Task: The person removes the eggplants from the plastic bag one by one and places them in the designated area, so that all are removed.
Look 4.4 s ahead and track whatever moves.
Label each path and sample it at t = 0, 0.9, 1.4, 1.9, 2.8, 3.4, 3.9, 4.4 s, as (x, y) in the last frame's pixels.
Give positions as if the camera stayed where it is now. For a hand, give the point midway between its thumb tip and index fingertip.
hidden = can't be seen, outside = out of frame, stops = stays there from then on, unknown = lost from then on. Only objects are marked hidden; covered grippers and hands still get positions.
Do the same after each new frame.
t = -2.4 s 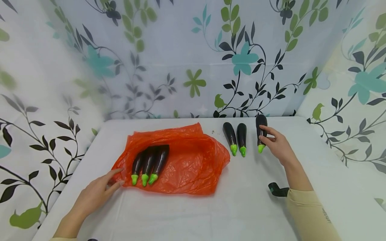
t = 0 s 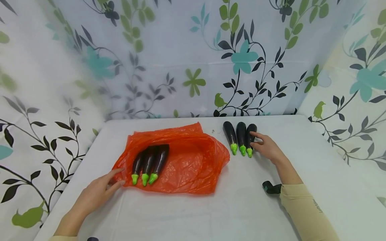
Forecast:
right hand: (246, 138) (248, 132) (233, 129) (212, 137) (184, 152) (173, 154) (171, 155) (165, 159)

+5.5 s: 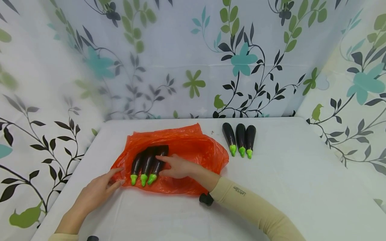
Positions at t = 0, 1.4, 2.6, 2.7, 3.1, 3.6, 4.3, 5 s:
dark purple eggplant with green stem: (159, 163) (167, 163) (182, 165) (184, 162) (195, 147) (211, 137) (227, 130) (253, 127)
right hand: (155, 166) (160, 163) (177, 165) (179, 162) (190, 148) (206, 138) (222, 129) (248, 125)

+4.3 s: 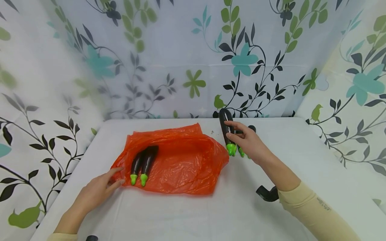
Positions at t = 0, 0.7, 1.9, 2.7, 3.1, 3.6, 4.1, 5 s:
dark purple eggplant with green stem: (228, 130) (253, 127) (261, 138) (258, 137) stops
right hand: (223, 129) (248, 126) (256, 136) (253, 136) (252, 136) (253, 135) (255, 126) (232, 124)

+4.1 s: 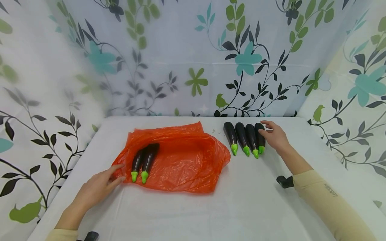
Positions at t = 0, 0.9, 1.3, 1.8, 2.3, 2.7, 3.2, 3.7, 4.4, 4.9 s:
right hand: (257, 125) (235, 123) (217, 128) (191, 137) (169, 144) (158, 147) (150, 149) (147, 153) (146, 157) (145, 159)

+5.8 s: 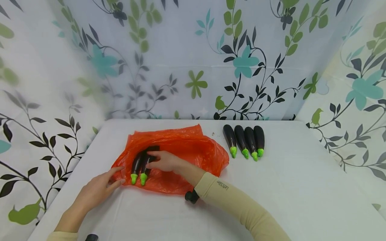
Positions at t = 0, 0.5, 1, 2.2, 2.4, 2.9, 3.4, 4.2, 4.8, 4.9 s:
dark purple eggplant with green stem: (148, 163) (149, 163) (151, 163) (165, 168) (168, 169) (176, 171) (184, 167) (203, 155) (220, 155) (222, 155)
right hand: (144, 160) (142, 160) (144, 159) (159, 165) (162, 165) (170, 167) (181, 163) (200, 150) (217, 150) (219, 150)

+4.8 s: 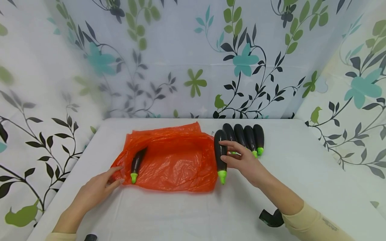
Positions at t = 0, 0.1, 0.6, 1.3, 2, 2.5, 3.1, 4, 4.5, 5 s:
dark purple eggplant with green stem: (221, 155) (223, 155) (230, 154) (237, 158) (246, 166) (242, 170) (243, 168) stops
right hand: (217, 150) (219, 150) (226, 149) (232, 151) (238, 159) (234, 163) (235, 161) (242, 144) (241, 135) (233, 130)

